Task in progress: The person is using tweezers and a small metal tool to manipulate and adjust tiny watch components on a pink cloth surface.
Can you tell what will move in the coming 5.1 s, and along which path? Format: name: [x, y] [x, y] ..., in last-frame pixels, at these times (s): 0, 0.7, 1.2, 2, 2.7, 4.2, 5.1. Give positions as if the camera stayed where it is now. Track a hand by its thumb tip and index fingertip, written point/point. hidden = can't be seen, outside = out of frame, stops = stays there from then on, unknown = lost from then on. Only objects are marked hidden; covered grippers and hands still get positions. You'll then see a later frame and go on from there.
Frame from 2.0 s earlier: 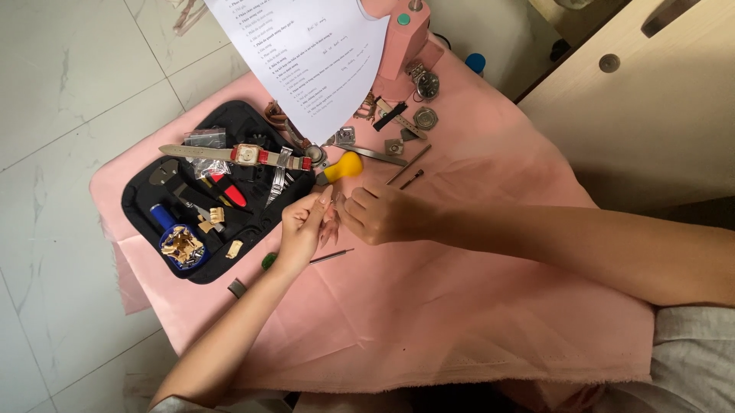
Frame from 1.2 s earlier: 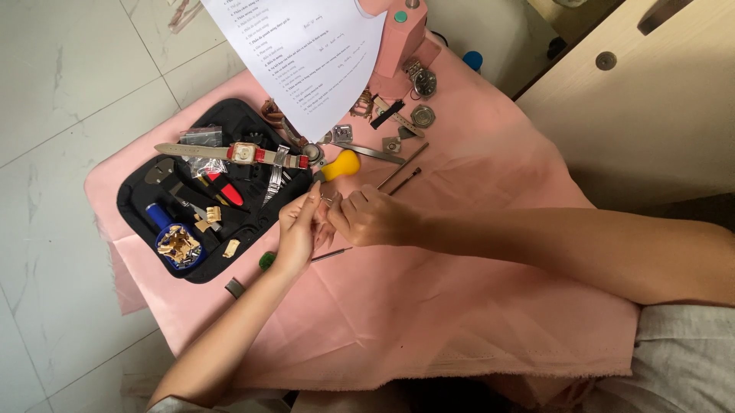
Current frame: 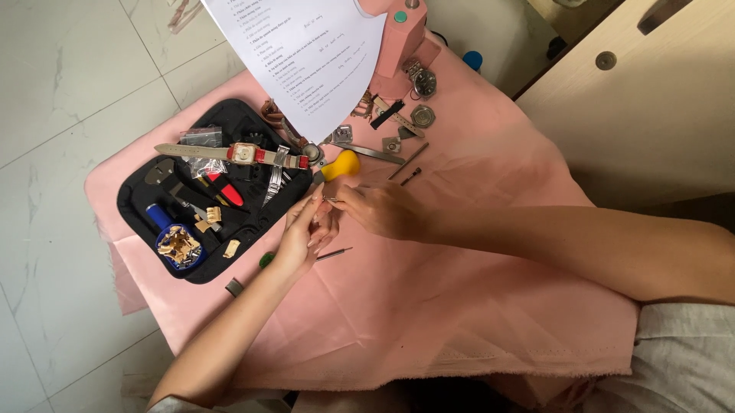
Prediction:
left hand: [314, 192]/[318, 219] [316, 196]/[334, 208] [309, 189]/[320, 219] [322, 195]/[323, 226] [325, 197]/[327, 226] [318, 192]/[336, 209] [319, 195]/[339, 212]

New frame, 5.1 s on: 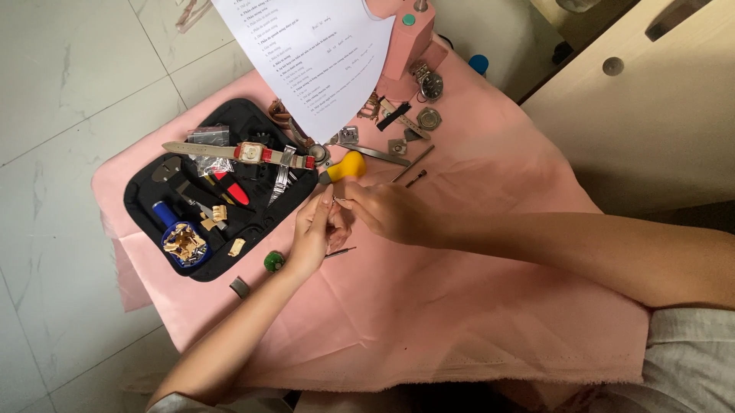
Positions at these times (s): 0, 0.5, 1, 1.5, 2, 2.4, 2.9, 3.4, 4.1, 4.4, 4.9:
left hand: [323, 194]/[342, 211] [324, 195]/[340, 214] [325, 195]/[337, 215] [327, 197]/[344, 208] [328, 196]/[332, 217] [326, 195]/[333, 214] [328, 196]/[346, 201] [319, 190]/[334, 210] [318, 192]/[327, 216] [317, 191]/[327, 218] [322, 196]/[350, 207]
right hand: [351, 203]/[353, 204] [351, 198]/[352, 201] [356, 193]/[350, 197] [349, 197]/[350, 196] [347, 195]/[342, 189] [349, 191]/[346, 190] [344, 195]/[353, 195] [348, 185]/[349, 190] [345, 188]/[349, 194] [350, 187]/[347, 188] [349, 195]/[349, 194]

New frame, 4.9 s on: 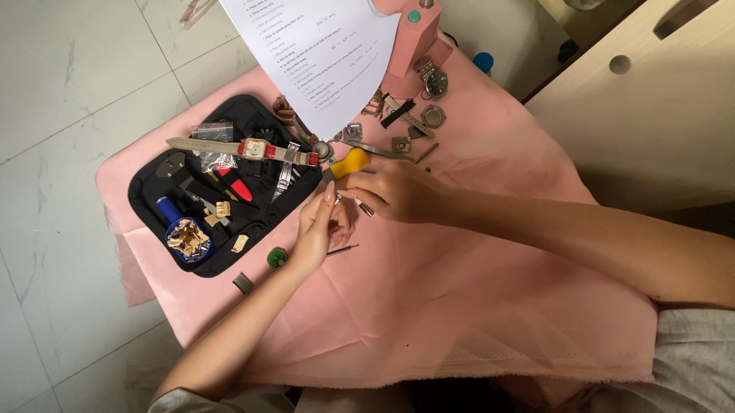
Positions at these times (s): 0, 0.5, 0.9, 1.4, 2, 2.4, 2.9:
small silver watch clasp piece: [339, 196] [339, 197] [341, 198] [343, 200] [348, 202] [385, 171] [382, 168]
left hand: [323, 194]/[351, 205] [324, 194]/[353, 201] [328, 193]/[349, 214] [334, 193]/[351, 221] [338, 197]/[348, 230] [344, 199]/[351, 211] [349, 204]/[351, 197]
right hand: [351, 193]/[351, 192] [354, 194]/[348, 193] [354, 197]/[354, 194] [355, 196]/[367, 201] [357, 197]/[365, 205] [369, 178]/[359, 166] [365, 177]/[363, 177]

